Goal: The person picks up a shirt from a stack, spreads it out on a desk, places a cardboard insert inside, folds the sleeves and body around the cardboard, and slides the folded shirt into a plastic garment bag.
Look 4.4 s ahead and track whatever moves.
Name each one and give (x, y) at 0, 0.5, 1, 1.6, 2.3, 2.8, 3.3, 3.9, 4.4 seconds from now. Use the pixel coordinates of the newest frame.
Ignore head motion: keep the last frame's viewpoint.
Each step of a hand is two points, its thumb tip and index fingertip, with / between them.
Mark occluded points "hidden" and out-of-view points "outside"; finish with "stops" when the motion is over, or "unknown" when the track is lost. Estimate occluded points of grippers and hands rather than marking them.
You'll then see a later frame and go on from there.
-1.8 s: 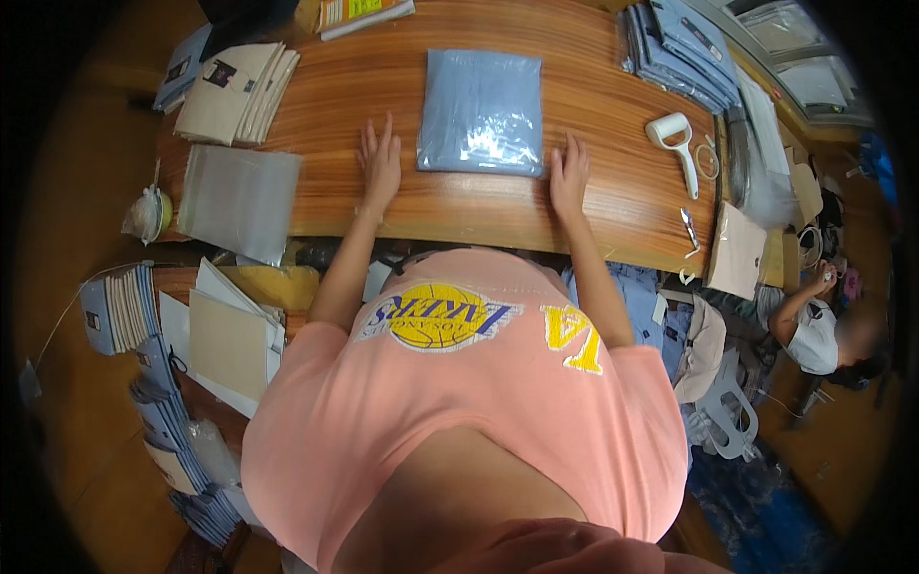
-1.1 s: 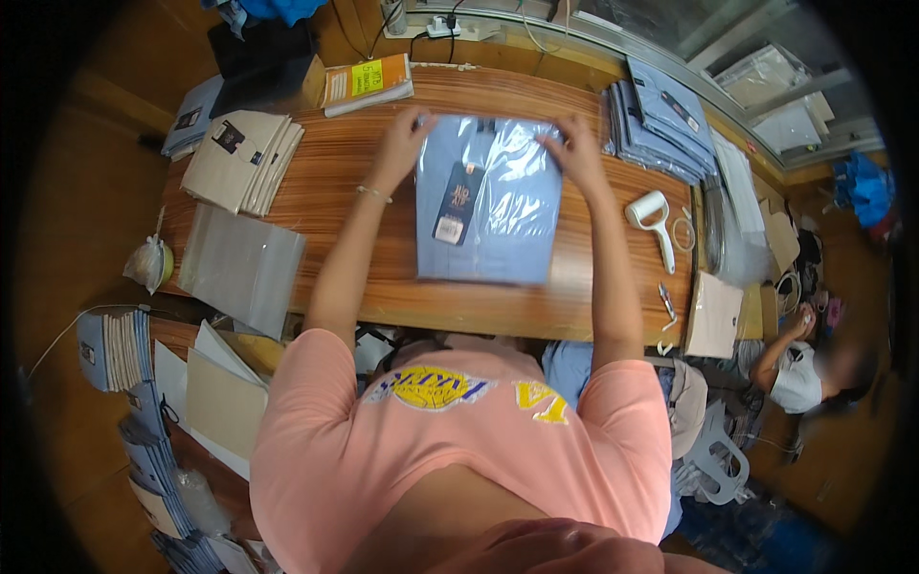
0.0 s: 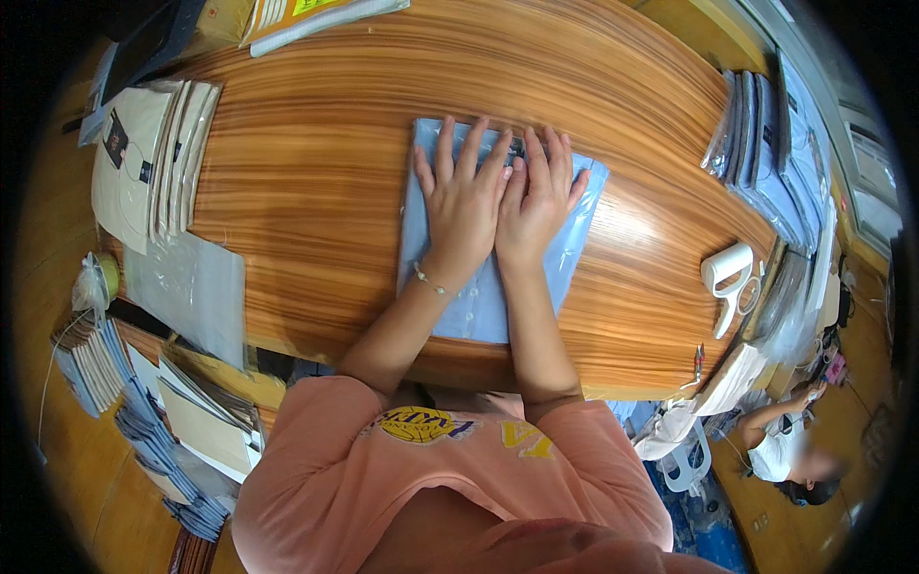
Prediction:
folded blue shirt in clear plastic bag: (494, 230) (492, 234) (490, 231) (495, 227) (503, 212) (456, 247) (403, 281) (298, 272) (43, 228)
right hand: (518, 162)/(525, 134) (519, 153)/(529, 125) (521, 178)/(560, 139) (534, 169)/(572, 134) (573, 209)/(588, 168) (517, 221)/(542, 178) (483, 240)/(497, 208) (510, 243)/(522, 214) (522, 254)/(539, 228)

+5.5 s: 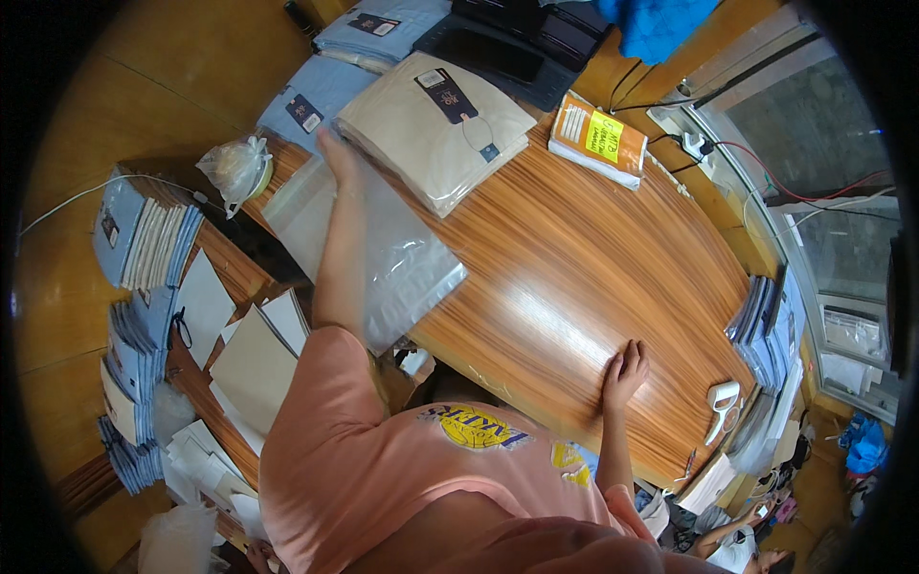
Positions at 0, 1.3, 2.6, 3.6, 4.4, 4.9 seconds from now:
folded blue shirt in clear plastic bag: (313, 103) hidden hidden (312, 130) stops
light blue short-sleeved shirt: (590, 478) (590, 478) outside (582, 549) outside (617, 552)
left hand: (319, 129)/(327, 126) (655, 472)/(671, 455) (706, 566)/(713, 567) (557, 482)/(572, 479) (662, 541)/(660, 534) (670, 517)/(678, 516)
right hand: (622, 356)/(634, 342) (595, 465)/(606, 459) outside outside outside outside

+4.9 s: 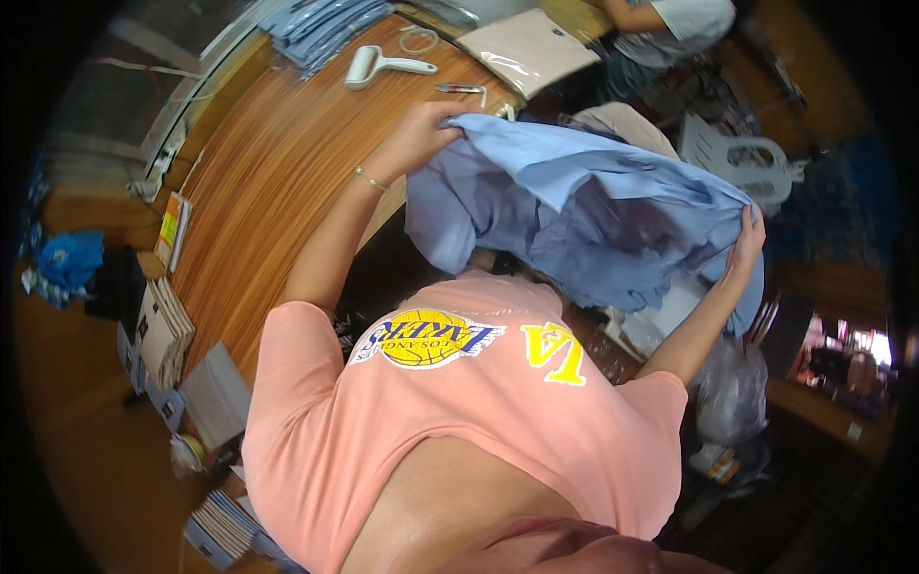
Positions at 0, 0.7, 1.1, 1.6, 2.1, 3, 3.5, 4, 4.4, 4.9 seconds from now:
light blue short-sleeved shirt: (582, 208) (502, 123) (344, 178) (372, 198) (261, 238) (215, 193) (235, 229) (262, 217) (272, 218) (263, 210)
left hand: (462, 132)/(471, 116) (338, 139)/(329, 143) (143, 249)/(145, 272) (356, 279)/(362, 275) (163, 299)/(157, 289) (119, 247)/(120, 241) (257, 290)/(238, 284) (221, 314)/(206, 315) (257, 302)/(249, 298) (237, 324)/(237, 319)
right hand: (747, 210)/(748, 202) (691, 51)/(684, 47) outside (351, 19)/(348, 9) outside (223, 211)/(220, 189) (291, 196)/(286, 181) (352, 227)/(353, 210) (392, 170)/(396, 154) (424, 138)/(433, 130)

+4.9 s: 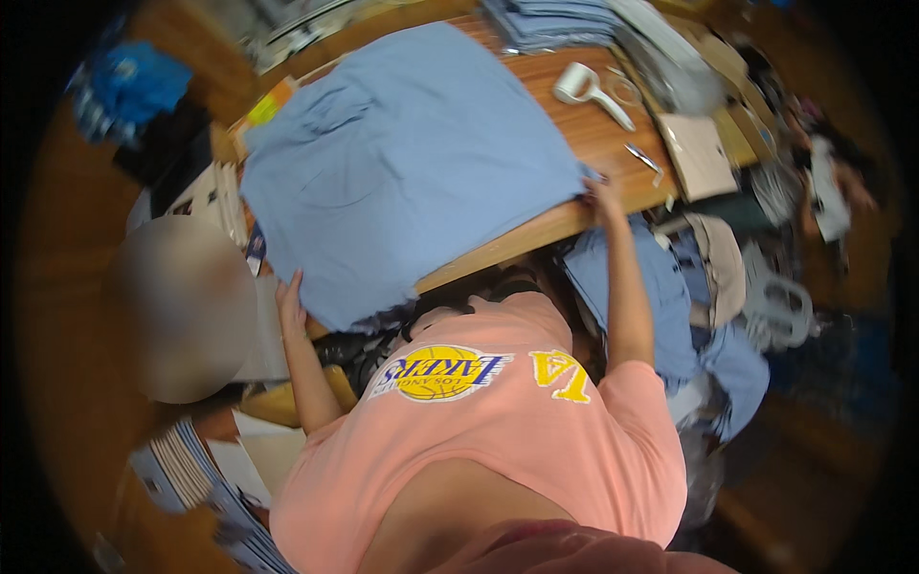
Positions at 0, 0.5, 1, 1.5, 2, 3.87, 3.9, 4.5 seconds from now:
light blue short-sleeved shirt: (409, 165) (412, 191) (421, 186) (393, 185) (390, 189) (384, 197) stops
tan cardboard insert: (273, 459) (273, 459) (273, 459) (273, 459) (273, 459) (292, 471) (291, 471) (382, 225)
left hand: (299, 269)/(296, 263) (300, 314)/(280, 312) (269, 191)/(260, 198) (261, 177)/(253, 175) (314, 234)/(298, 218) (299, 461)/(302, 466) (298, 466)/(302, 471) (368, 281)/(363, 269)
right hand: (582, 178)/(588, 174) (577, 155)/(580, 147) (378, 128)/(369, 107) (458, 69)/(459, 54) (505, 125)/(505, 101) (398, 284)/(377, 280) (403, 286)/(382, 282) (433, 186)/(429, 181)

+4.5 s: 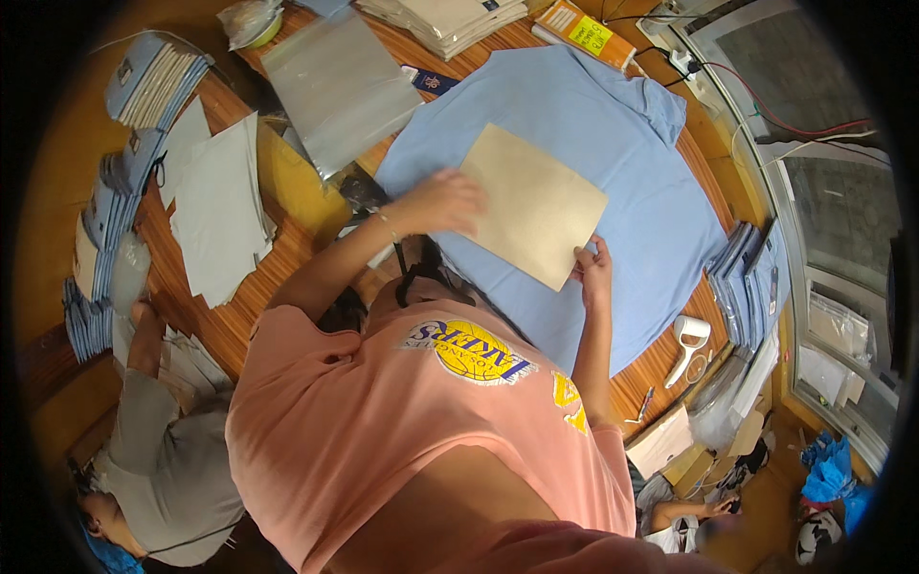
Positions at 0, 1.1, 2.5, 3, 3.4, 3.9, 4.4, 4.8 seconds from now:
light blue short-sleeved shirt: (574, 208) (574, 208) (574, 208) (574, 208) (574, 208) (562, 224) (588, 199) (588, 203)
tan cardboard insert: (527, 204) (520, 155) (506, 149) (503, 145) (482, 96) stops
left hand: (471, 215)/(481, 204) (424, 88)/(441, 65) (458, 179)/(469, 153) (456, 189)/(464, 165) (412, 241)/(423, 247) (391, 201)/(404, 199) (549, 171)/(564, 156) (560, 163)/(564, 155)
right hand: (580, 246)/(581, 237) (562, 193)/(574, 189) (541, 189)/(555, 172) (556, 210)/(572, 190) (563, 398)/(579, 393) (594, 398)/(598, 390) (660, 337)/(661, 325) (663, 320)/(670, 310)

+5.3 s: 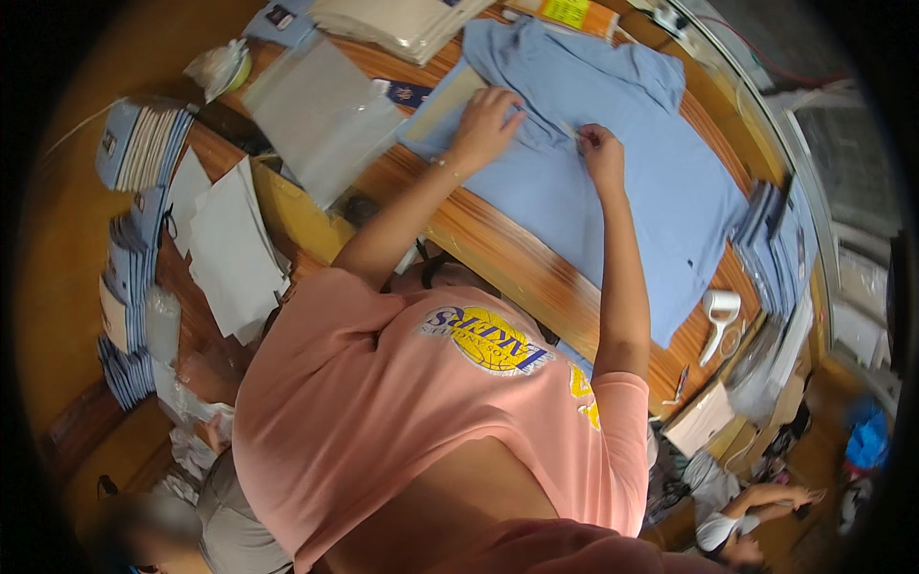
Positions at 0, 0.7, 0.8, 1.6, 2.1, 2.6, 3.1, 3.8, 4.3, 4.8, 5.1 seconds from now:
light blue short-sleeved shirt: (582, 165) (578, 157) (578, 156) (574, 153) (574, 158) (584, 155) (585, 161) (578, 173) (593, 185) (600, 194) (597, 193)
left hand: (528, 121)/(522, 101) (482, 124)/(474, 107) (482, 123)/(475, 109) (491, 113)/(479, 105) (489, 106)/(482, 98) (494, 98)/(489, 91) (495, 97)/(492, 89) (469, 106)/(507, 131) (450, 124)/(463, 130) (399, 135)/(393, 122) (511, 149)/(524, 127)
right hand: (586, 137)/(583, 129) (579, 127)/(575, 126) (579, 126)/(575, 126) (578, 123)/(573, 122) (576, 122)/(571, 120) (493, 63)/(506, 57) (584, 253)/(587, 236) (670, 119)/(674, 105) (629, 286)/(637, 276) (636, 291)/(642, 281) (654, 281)/(675, 272)

